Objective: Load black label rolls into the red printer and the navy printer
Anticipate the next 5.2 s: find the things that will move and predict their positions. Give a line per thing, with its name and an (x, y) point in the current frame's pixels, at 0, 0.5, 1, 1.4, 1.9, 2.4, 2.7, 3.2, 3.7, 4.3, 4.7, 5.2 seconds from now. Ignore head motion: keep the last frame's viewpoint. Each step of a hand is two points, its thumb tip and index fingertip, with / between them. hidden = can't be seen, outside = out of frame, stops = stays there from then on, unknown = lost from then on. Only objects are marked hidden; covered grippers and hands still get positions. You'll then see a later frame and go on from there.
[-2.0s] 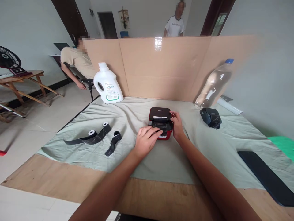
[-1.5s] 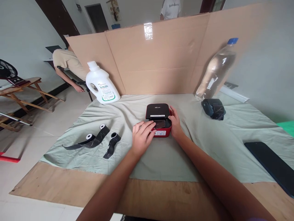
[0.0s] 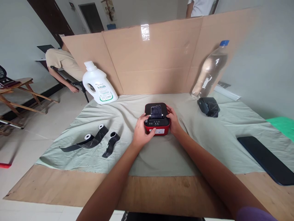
red label printer: (157, 120) (156, 120) (157, 120) (153, 118) (102, 105) (104, 107) stops
navy label printer: (208, 106) (208, 106) (208, 106) (208, 106) (208, 106) (208, 106) (208, 106) (207, 106) (159, 112) (155, 117) stops
left hand: (153, 128)/(149, 118) (153, 128)/(147, 116) (152, 128)/(146, 117) (142, 121)/(146, 115) (90, 105)/(94, 103) unknown
right hand: (166, 116)/(165, 105) (166, 114)/(166, 107) (168, 115)/(166, 110) (155, 130)/(157, 111) unknown

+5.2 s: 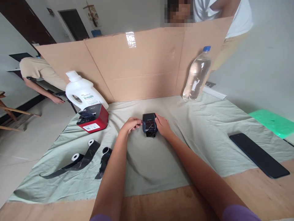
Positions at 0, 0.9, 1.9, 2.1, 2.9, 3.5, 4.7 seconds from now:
left hand: (142, 123)/(142, 124) (144, 122)/(141, 124) (145, 122)/(142, 123) (145, 121)/(142, 124) (143, 116)/(142, 114) (144, 121)/(143, 117) (146, 122)/(143, 120)

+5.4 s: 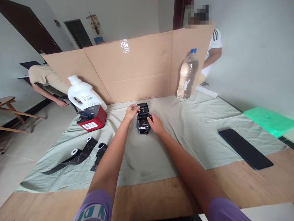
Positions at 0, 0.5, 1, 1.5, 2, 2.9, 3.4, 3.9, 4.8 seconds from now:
black label roll with short tail: (143, 122) (143, 120) (142, 120) (112, 115) (89, 133) (87, 158) (90, 155) stops
black label roll with medium tail: (91, 142) (91, 142) (91, 142) (91, 142) (91, 142) (91, 142) (90, 142) (94, 123) (142, 118)
left hand: (140, 107)/(138, 106) (143, 118)/(145, 115) (143, 119)/(145, 117) (115, 115)/(112, 115) (92, 132)/(87, 128) (92, 157)/(88, 152) (86, 144)/(86, 137) (86, 121)/(83, 116) (144, 128)/(137, 121)

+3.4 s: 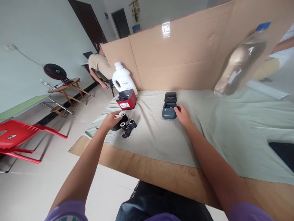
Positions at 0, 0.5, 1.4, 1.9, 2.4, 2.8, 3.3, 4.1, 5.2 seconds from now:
navy label printer: (170, 107) (169, 107) (169, 107) (169, 107) (169, 107) (168, 110) (169, 111) (170, 112) (234, 105)
black label roll with medium tail: (124, 117) (130, 102) (168, 108) (169, 109) (168, 109) (168, 111) (168, 115) (169, 115) hidden
left hand: (121, 118)/(121, 113) (126, 99)/(124, 95) (170, 115)/(163, 109) (171, 116)/(164, 110) (171, 118)/(170, 115) (171, 122)/(170, 121) (171, 123)/(170, 122) (170, 123)/(171, 121) (175, 128)/(180, 126)
right hand: (175, 107)/(176, 104) (174, 106)/(175, 101) (172, 104)/(170, 102) (172, 105)/(169, 103) (172, 102)/(170, 101) (172, 103)/(172, 104) (172, 104)/(169, 102) (170, 106)/(172, 102) (226, 103)/(239, 94)

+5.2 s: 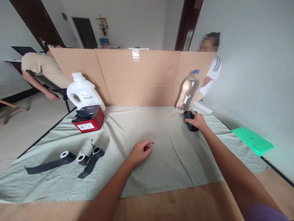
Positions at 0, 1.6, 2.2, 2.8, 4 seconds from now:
red label printer: (89, 119) (92, 117) (139, 127) (142, 127) (142, 127)
left hand: (150, 148)/(154, 144) (79, 117)/(80, 113) (133, 132)/(130, 123) (136, 132)/(131, 122) (136, 135)/(134, 127)
right hand: (185, 119)/(191, 111) (92, 126)/(101, 110) (141, 137)/(148, 121) (143, 137)/(152, 123) (143, 137)/(149, 125)

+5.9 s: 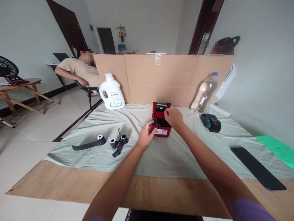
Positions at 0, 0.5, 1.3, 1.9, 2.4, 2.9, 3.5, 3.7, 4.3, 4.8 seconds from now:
black label roll with long tail: (101, 139) (101, 139) (101, 139) (101, 139) (99, 139) (126, 121) (161, 114) (160, 118) (162, 121) (163, 120)
black label roll with medium tail: (161, 121) (161, 120) (102, 127) (109, 132) stops
left hand: (156, 128)/(154, 121) (156, 129)/(154, 121) (155, 129)/(154, 121) (155, 129)/(153, 120) (155, 129)/(154, 120) (154, 128)/(154, 123) (155, 129)/(152, 122) (154, 130)/(153, 120) (156, 131)/(159, 127) (160, 128)/(160, 123)
right hand: (165, 112)/(163, 115) (159, 120)/(159, 120) (104, 132)/(100, 127) (111, 132)/(110, 131) (99, 140)/(101, 140) (124, 117)/(123, 112) (161, 114)/(159, 115) (161, 116)/(159, 115) (160, 119)/(159, 119) (169, 104)/(171, 102)

